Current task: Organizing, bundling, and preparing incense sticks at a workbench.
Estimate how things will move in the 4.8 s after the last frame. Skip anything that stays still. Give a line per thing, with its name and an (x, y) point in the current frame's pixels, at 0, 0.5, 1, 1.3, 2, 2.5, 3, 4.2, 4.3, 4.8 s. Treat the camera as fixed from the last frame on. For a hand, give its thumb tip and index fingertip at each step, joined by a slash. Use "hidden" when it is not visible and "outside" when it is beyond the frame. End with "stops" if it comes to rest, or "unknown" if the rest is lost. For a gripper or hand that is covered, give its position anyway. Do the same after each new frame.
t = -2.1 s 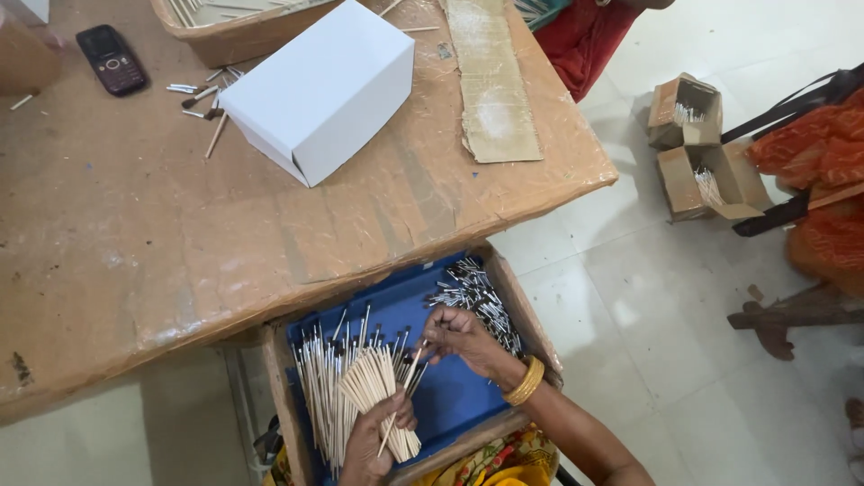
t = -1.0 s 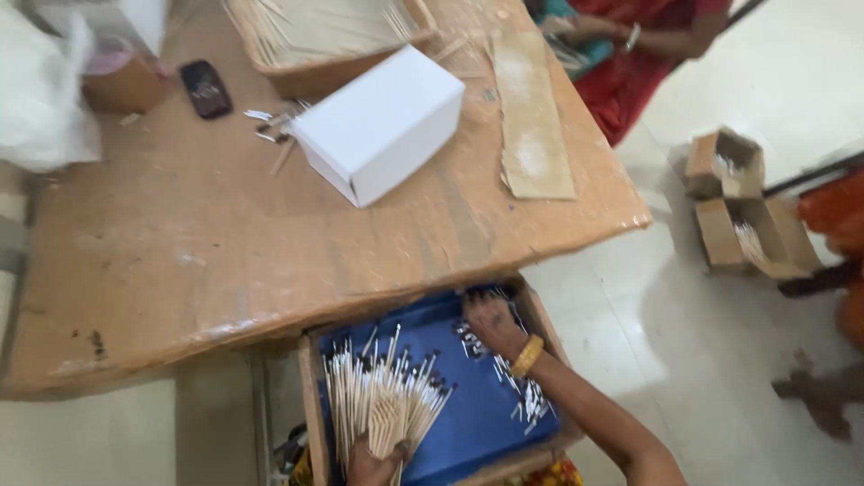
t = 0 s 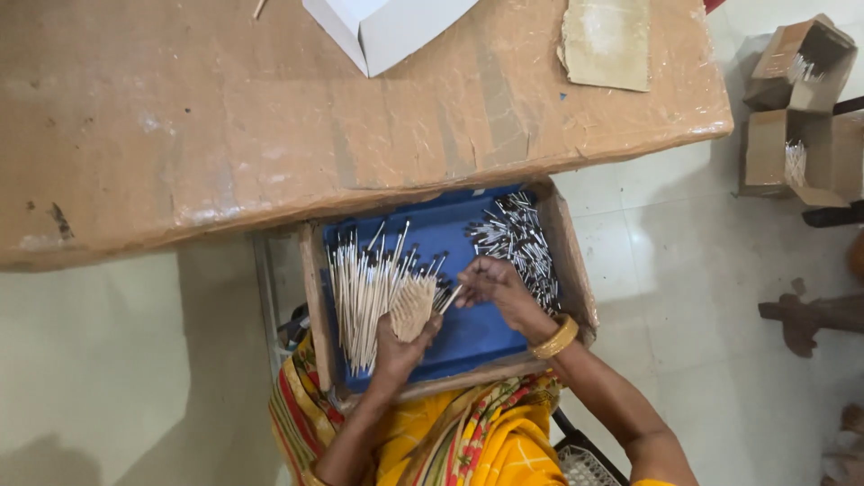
bundle of plain wooden sticks: (412, 308) (379, 323) (398, 311) (422, 326) (389, 318) (406, 305) (420, 296) (400, 312) (402, 313) (386, 327)
single wooden stick with dark tip: hidden hidden (421, 316) (439, 300) (445, 353) stops
single wooden stick with dark tip: hidden hidden hidden hidden hidden (435, 309) (455, 296) hidden hidden hidden
left hand: (435, 322)/(431, 309) (403, 342)/(394, 329) (428, 316)/(423, 310) (424, 333)/(421, 314) (409, 334)/(399, 323) (433, 316)/(433, 306) (447, 315)/(443, 305) (428, 320)/(426, 314) (433, 324)/(428, 316) (404, 342)/(397, 334)
right hand: (465, 277)/(464, 282) (487, 218)/(487, 207) (462, 264)/(462, 268) (453, 281)/(452, 288) (483, 221)/(485, 218) (482, 252)/(478, 249) (474, 268)/(476, 271) (470, 267)/(471, 268) (467, 275)/(469, 277) (479, 266)/(477, 249)

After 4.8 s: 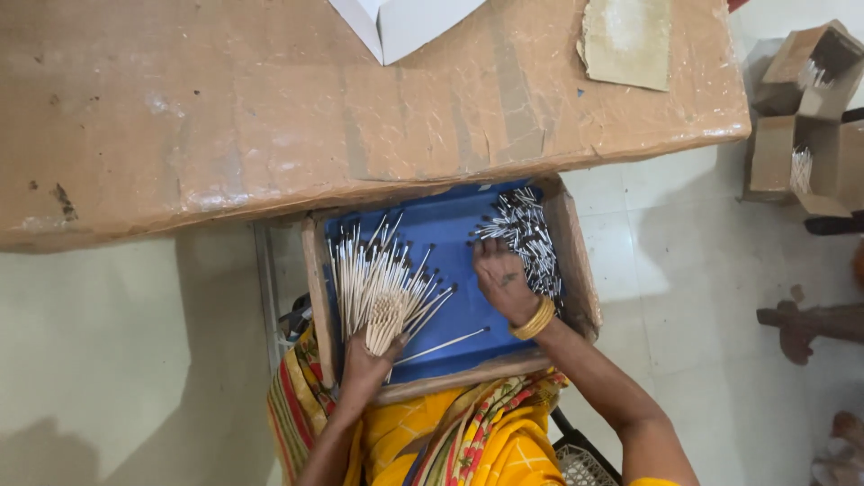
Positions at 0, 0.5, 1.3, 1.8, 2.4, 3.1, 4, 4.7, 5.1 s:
bundle of plain wooden sticks: (386, 320) (396, 308) (381, 326) (389, 314) (421, 308) (379, 325) (404, 309) (425, 328) (384, 330)
single wooden stick with dark tip: hidden hidden hidden hidden hidden hidden (435, 322) (445, 300) (454, 327)
left hand: (404, 335)/(397, 327) (420, 314)/(417, 308) (397, 341)/(388, 328) (415, 326)/(406, 315) (444, 314)/(445, 311) (401, 337)/(395, 325) (429, 317)/(429, 308) (420, 338)/(420, 318) (409, 341)/(385, 326)
right hand: (481, 261)/(479, 243) (468, 257)/(463, 255) (478, 245)/(477, 239) (494, 235)/(497, 233) (488, 267)/(489, 269) (501, 235)/(498, 231) (484, 246)/(482, 244) (467, 263)/(468, 264) (480, 233)/(478, 227)

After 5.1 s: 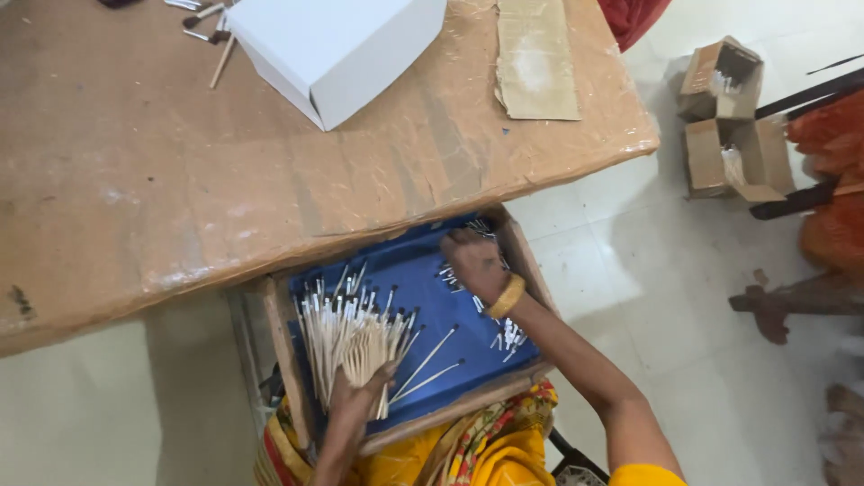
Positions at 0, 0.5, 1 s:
bundle of plain wooden sticks: (365, 358) (394, 327) (375, 354)
left hand: (390, 366)/(365, 354) (419, 331)/(417, 325) (389, 367)/(380, 350)
right hand: (450, 253)/(448, 248) (453, 279)/(455, 281) (451, 252)/(452, 249)

